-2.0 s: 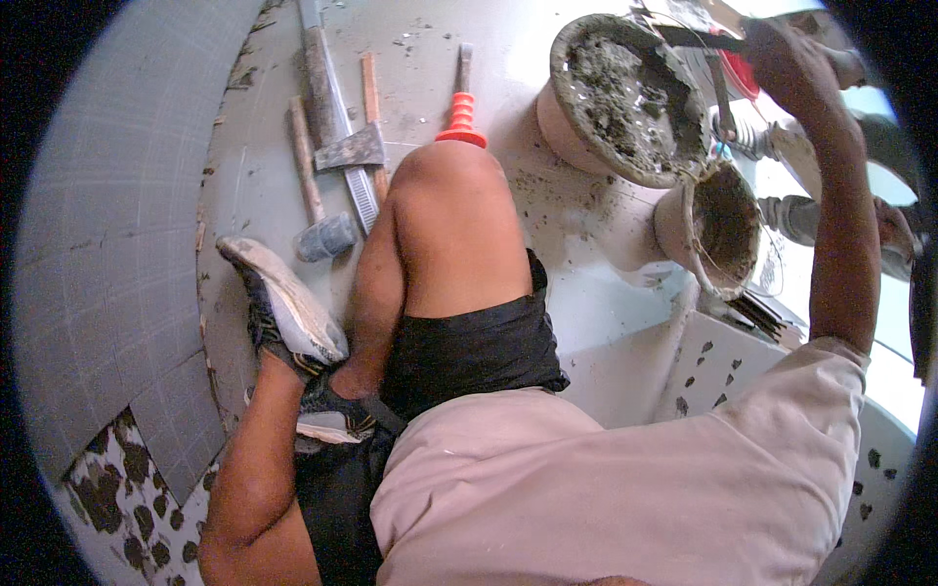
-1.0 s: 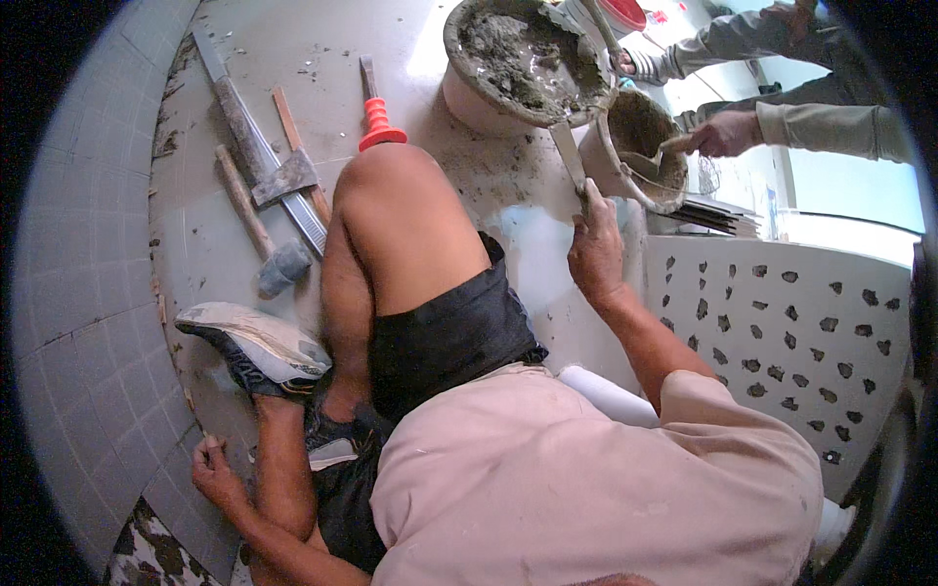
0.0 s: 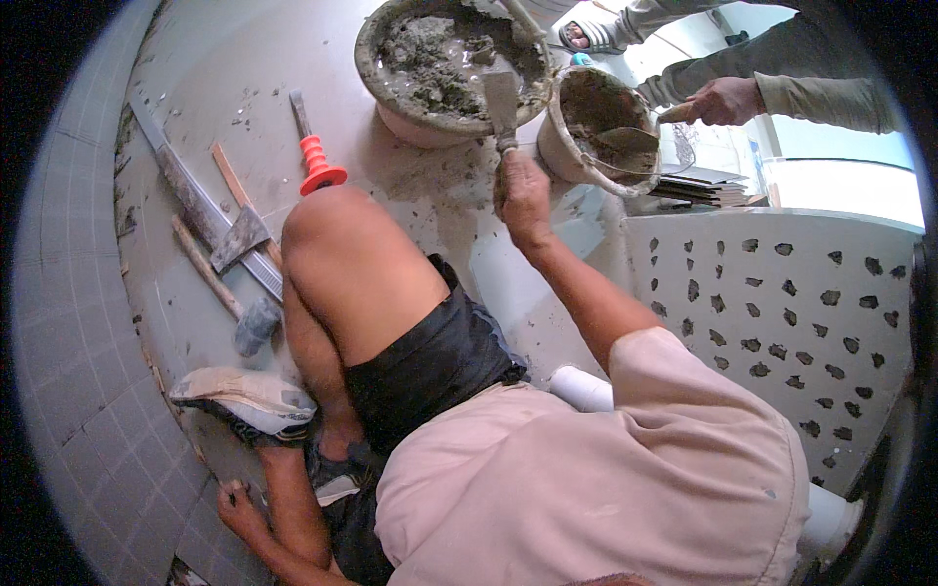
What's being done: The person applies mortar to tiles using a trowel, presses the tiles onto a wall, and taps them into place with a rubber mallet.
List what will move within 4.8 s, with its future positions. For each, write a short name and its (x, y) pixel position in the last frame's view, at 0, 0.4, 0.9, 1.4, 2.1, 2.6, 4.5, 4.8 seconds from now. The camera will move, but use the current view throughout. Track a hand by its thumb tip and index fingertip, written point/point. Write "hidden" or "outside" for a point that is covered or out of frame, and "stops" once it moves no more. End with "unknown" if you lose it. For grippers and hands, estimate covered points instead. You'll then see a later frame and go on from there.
metal putty knife: (504, 125) (519, 210) (386, 192) (136, 384) (133, 390) (132, 389) (148, 376) (147, 380)
rubber mallet with wooden handle: (232, 300) (232, 300) (232, 300) (232, 300) (232, 300) (232, 300) (226, 300) (168, 299)
left hand: (234, 478)/(237, 481) (241, 496)/(241, 498) (227, 470)/(232, 481) (157, 411)/(164, 398) (143, 395)/(137, 385) (141, 398)/(134, 387) (132, 376)/(138, 366) (132, 380)/(138, 368)
right hand: (515, 166)/(509, 184) (516, 240)/(519, 231) (368, 242)/(358, 207) (149, 383)/(142, 370) (148, 388)/(143, 379) (146, 386)/(139, 377) (240, 295)/(243, 294) (189, 279)/(180, 278)

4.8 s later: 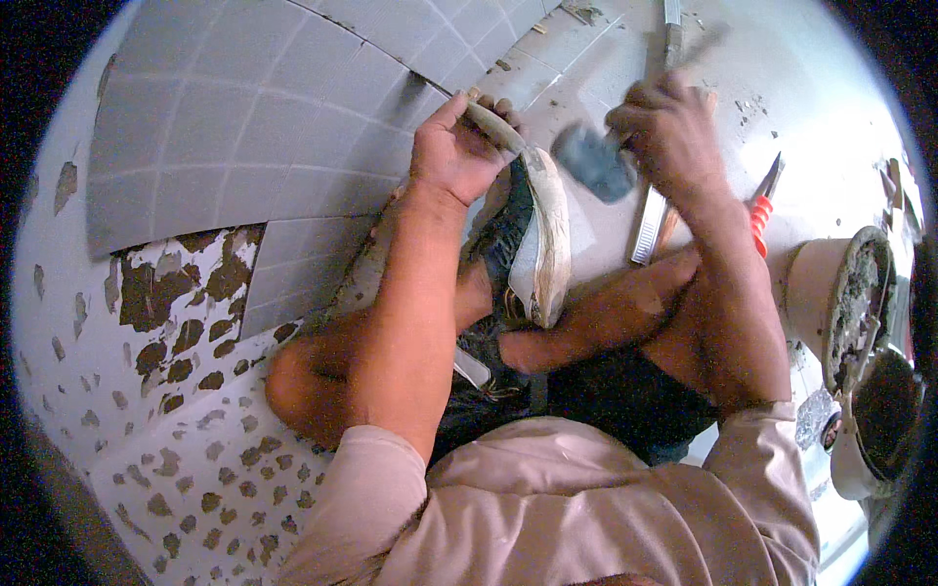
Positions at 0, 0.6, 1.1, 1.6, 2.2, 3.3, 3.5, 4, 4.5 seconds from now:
metal putty knife: (472, 113) (470, 103) (474, 97) (476, 93) (485, 98) (417, 246) (414, 244) (377, 256) (365, 253)
rubber mallet with wooden handle: (627, 135) (524, 63) (518, 69) (537, 60) (643, 108) (602, 122) (607, 120) stops
left hand: (459, 91)/(480, 96) (445, 101)/(480, 89) (454, 99)/(491, 84) (450, 99)/(488, 90) (468, 93)/(509, 95) (414, 250)/(431, 256) (413, 247)/(428, 249) (386, 259)/(392, 263) (373, 257)/(378, 263)
right hand: (628, 139)/(623, 126) (501, 42)/(504, 56) (509, 75)/(509, 67) (517, 64)/(515, 57) (628, 103)/(631, 86) (602, 139)/(606, 108) (607, 135)/(612, 111) (599, 135)/(608, 117) (604, 134)/(610, 119)

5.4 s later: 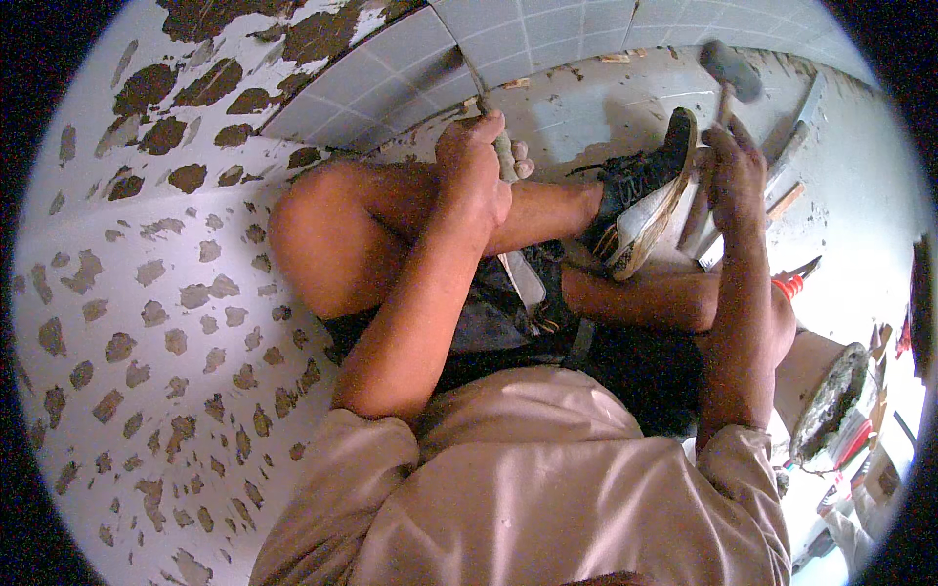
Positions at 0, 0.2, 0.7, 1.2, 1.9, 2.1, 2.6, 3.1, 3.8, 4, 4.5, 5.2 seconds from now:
metal putty knife: (487, 105) (490, 99) (483, 96) (486, 102) (677, 135) (724, 132) (734, 144) (738, 172) (779, 172) stops
rubber mallet with wooden handle: (723, 114) (569, 109) (531, 104) (568, 119) (753, 131) (784, 171) (791, 176) (787, 170) (761, 135) (730, 100) (650, 97) (631, 17)
left hand: (498, 111)/(497, 116) (501, 108)/(502, 110) (502, 111)/(501, 107) (504, 111)/(508, 111) (648, 167)/(653, 168) (694, 156)/(695, 156) (715, 171)/(707, 170) (709, 189)/(703, 190) outside outside unknown
right hand: (710, 125)/(703, 119) (582, 142)/(578, 121) (539, 127)/(540, 109) (570, 146)/(573, 126) (742, 148)/(737, 138) (772, 173)/(766, 168) (786, 174)/(775, 172) (778, 170)/(766, 172) (754, 152)/(751, 146) (729, 142)/(735, 127) (666, 145)/(670, 125) (650, 49)/(667, 40)

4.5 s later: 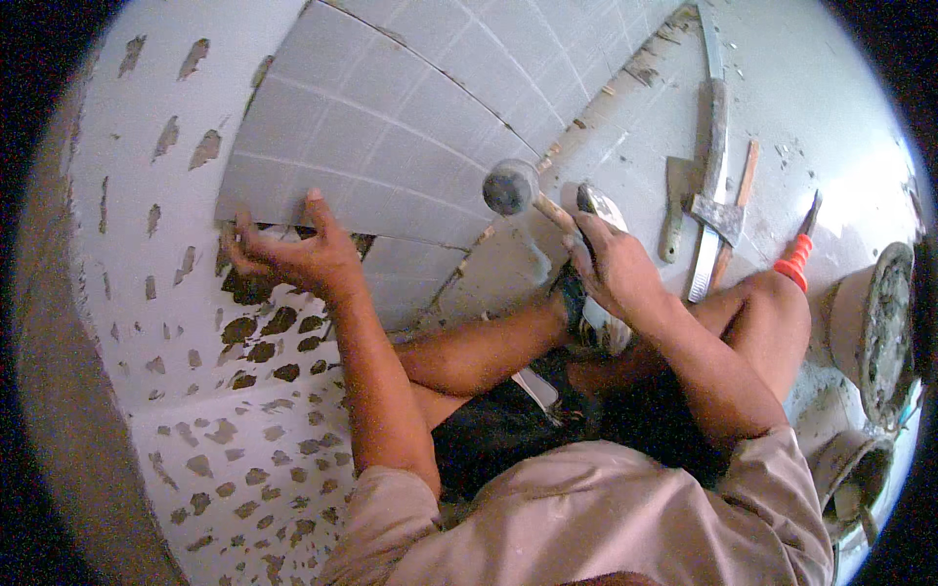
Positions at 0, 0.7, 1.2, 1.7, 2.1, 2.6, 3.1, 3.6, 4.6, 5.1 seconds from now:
rubber mallet with wooden handle: (545, 208) (488, 161) (454, 173) (458, 143) (454, 114) (631, 211) (542, 231) (627, 207) (639, 200) (854, 257)
left hand: (314, 184)/(250, 206) (336, 160)/(245, 131) (339, 161)/(243, 133) unknown
right hand: (574, 239)/(579, 214) (516, 175)/(524, 155) (486, 175)/(492, 151) (485, 155)/(493, 133) (490, 148)/(494, 126) (577, 151)/(577, 136) (484, 175)/(483, 164) (583, 169)/(580, 161) (608, 180)/(607, 179) (841, 248)/(849, 259)

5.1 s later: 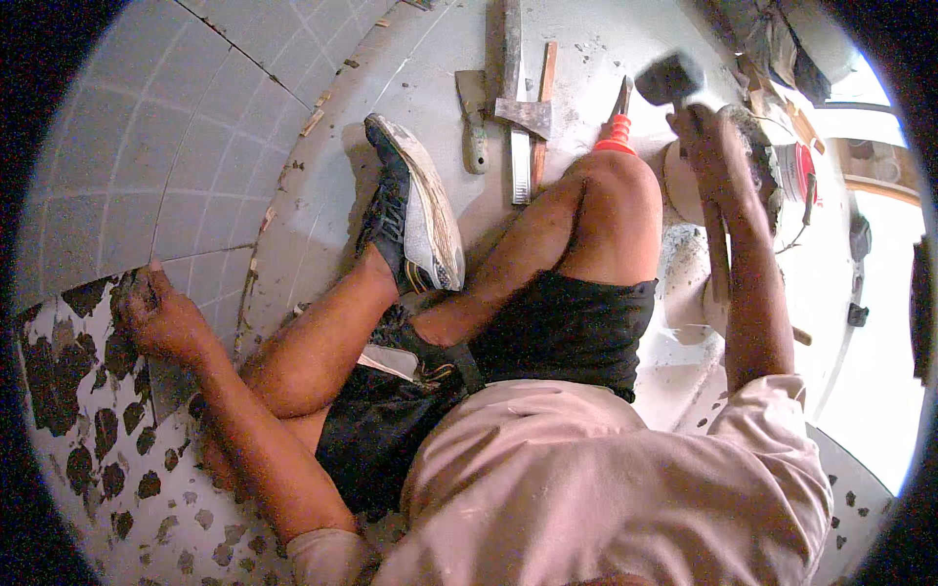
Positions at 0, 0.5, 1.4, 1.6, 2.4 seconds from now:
rubber mallet with wooden handle: (689, 125) (672, 286) hidden hidden hidden
left hand: (155, 267)/(147, 272) (192, 264)/(188, 263) (267, 261)/(257, 247) (307, 263)/(294, 256) (357, 228)/(346, 222)
right hand: (675, 118)/(682, 127) (672, 272)/(672, 282) (775, 330)/(773, 335) (754, 279)/(753, 282) unknown

